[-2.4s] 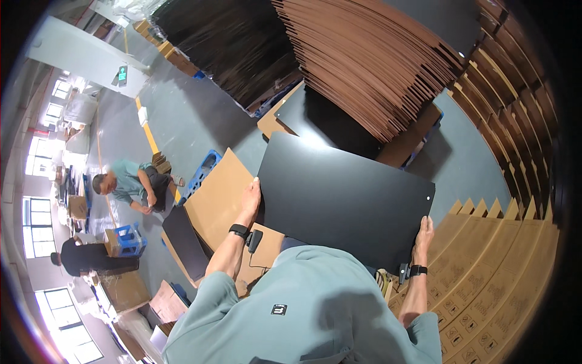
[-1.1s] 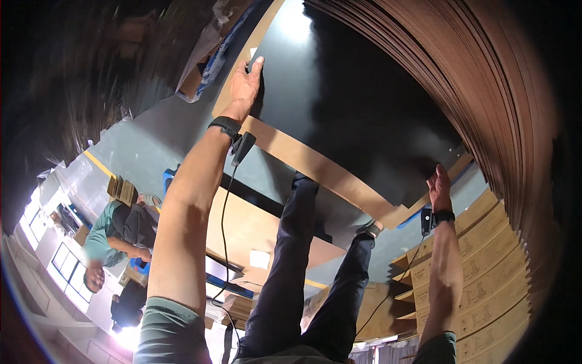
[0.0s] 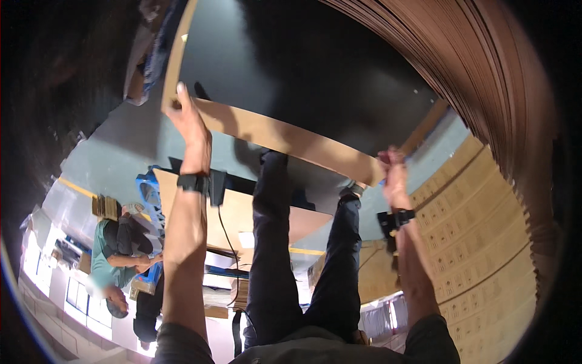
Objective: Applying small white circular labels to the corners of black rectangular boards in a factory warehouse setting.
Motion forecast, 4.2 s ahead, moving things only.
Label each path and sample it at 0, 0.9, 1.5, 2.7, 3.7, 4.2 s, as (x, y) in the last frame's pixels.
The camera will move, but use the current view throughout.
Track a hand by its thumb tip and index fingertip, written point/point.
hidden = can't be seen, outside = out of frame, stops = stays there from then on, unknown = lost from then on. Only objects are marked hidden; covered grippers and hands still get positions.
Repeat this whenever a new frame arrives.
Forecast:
left hand: (181, 84)/(175, 91) (222, 220)/(224, 206) (228, 316)/(231, 313) (189, 321)/(188, 314) (162, 320)/(155, 308) (231, 346)/(215, 335)
right hand: (395, 147)/(388, 148) (390, 177)/(382, 172) (415, 230)/(409, 219) (382, 271)/(378, 261) (352, 279)/(348, 270) (347, 284)/(344, 276)

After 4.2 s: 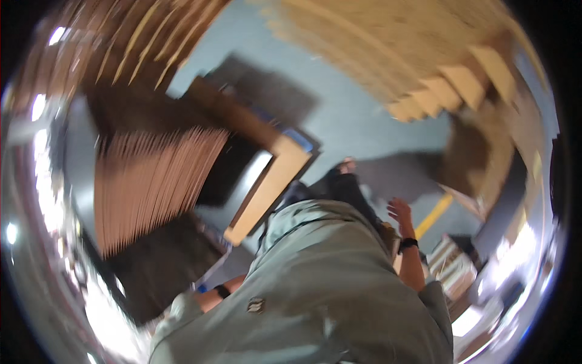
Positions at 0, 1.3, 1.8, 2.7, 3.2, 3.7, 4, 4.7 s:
left hand: (233, 289)/(231, 287) (414, 142)/(407, 142) (463, 201)/(453, 198) (460, 208)/(446, 198) (462, 207)/(447, 198) (464, 205)/(449, 200) (465, 205)/(451, 201) (461, 202)/(449, 200)
right hand: (393, 199)/(389, 197) (434, 259)/(430, 256) (468, 260)/(465, 257) (479, 236)/(477, 235) (476, 237)/(474, 236) (472, 240)/(471, 240) (474, 243)/(474, 244) (472, 239)/(464, 236)

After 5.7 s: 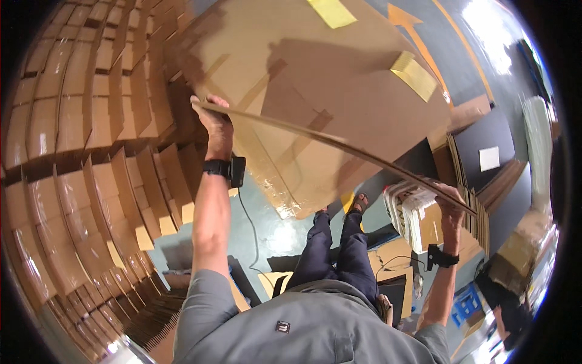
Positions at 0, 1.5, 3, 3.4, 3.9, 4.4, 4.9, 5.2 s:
second bundle of black boards: (335, 144) (254, 294) (212, 317) (222, 312) (224, 311) stops
left hand: (184, 100)/(209, 101) (255, 329)/(266, 324) (250, 331)/(249, 324) (254, 327)/(253, 321) (255, 325)/(254, 320) (252, 323)/(255, 319) (241, 322)/(243, 317) (251, 318)/(253, 315)
right hand: (437, 196)/(439, 186) (246, 213)/(250, 196) (186, 289)/(187, 281) (204, 288)/(206, 285) (208, 290)/(211, 285) (209, 290)/(211, 285) (212, 284)/(210, 280) (208, 287)/(206, 281)

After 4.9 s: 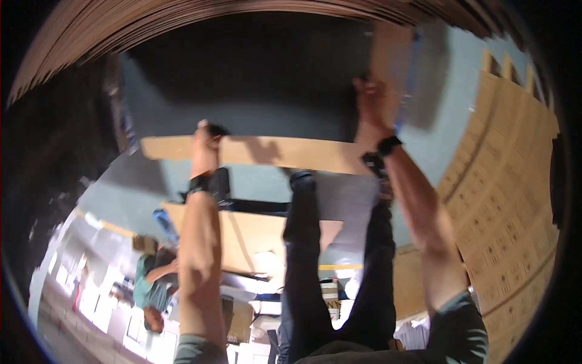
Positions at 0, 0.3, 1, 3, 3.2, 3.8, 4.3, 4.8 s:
left hand: (201, 123)/(219, 127) (203, 123)/(210, 127) (284, 226)/(284, 223) (411, 254)/(408, 246) (407, 277)/(406, 268) (387, 306)/(386, 300) (374, 318)/(373, 313) (370, 322)/(370, 318)
right hand: (357, 82)/(368, 81) (367, 85)/(375, 74) (386, 230)/(382, 227) (334, 312)/(333, 305) (328, 321)/(327, 314) (328, 327)/(327, 322) (329, 329)/(328, 324) (324, 330)/(325, 327)

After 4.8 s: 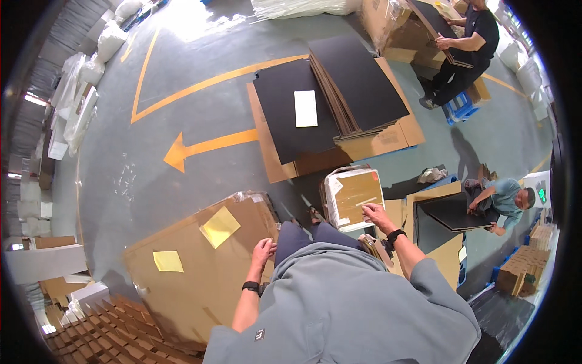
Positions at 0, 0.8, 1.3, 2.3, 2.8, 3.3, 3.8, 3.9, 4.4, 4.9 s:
third bundle of black boards: (357, 82) (357, 82) (357, 82) (350, 78) (349, 85) (344, 89) (344, 97) (345, 96) (328, 114) (282, 147)
left hand: (270, 240)/(272, 240) (258, 159)/(259, 163) (298, 124)/(297, 127) (320, 48)/(308, 49) (319, 49)/(305, 54) (299, 72)/(286, 78) (296, 78)/(287, 90) (297, 79)/(286, 90) (278, 102)/(265, 119) (230, 164)/(233, 186)
right hand: (363, 208)/(361, 210) (362, 192)/(361, 197) (386, 148)/(379, 157) (383, 135)/(381, 152) unknown

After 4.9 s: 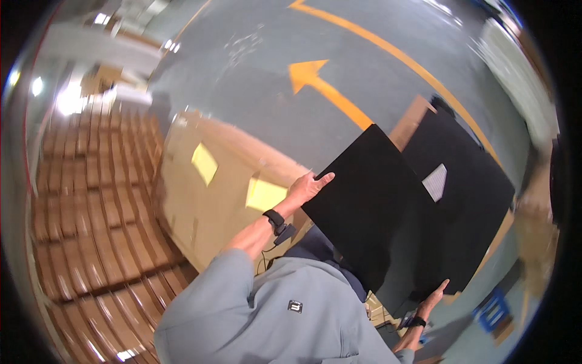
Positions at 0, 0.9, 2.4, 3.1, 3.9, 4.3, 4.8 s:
third bundle of black boards: (382, 214) (308, 257) (268, 243) (288, 249) (256, 251) (255, 255) (255, 257)
left hand: (333, 176)/(317, 184) (244, 277)/(254, 286) (286, 298)/(292, 300) (274, 291)/(279, 289) (262, 286)/(272, 281) (266, 285)/(276, 278) (265, 284)/(275, 277)
right hand: (449, 280)/(439, 277) (382, 222)/(386, 231) (311, 243)/(324, 238) (313, 249)/(327, 239) (302, 240)/(306, 227) (298, 236)/(299, 229) (295, 233)/(296, 224)

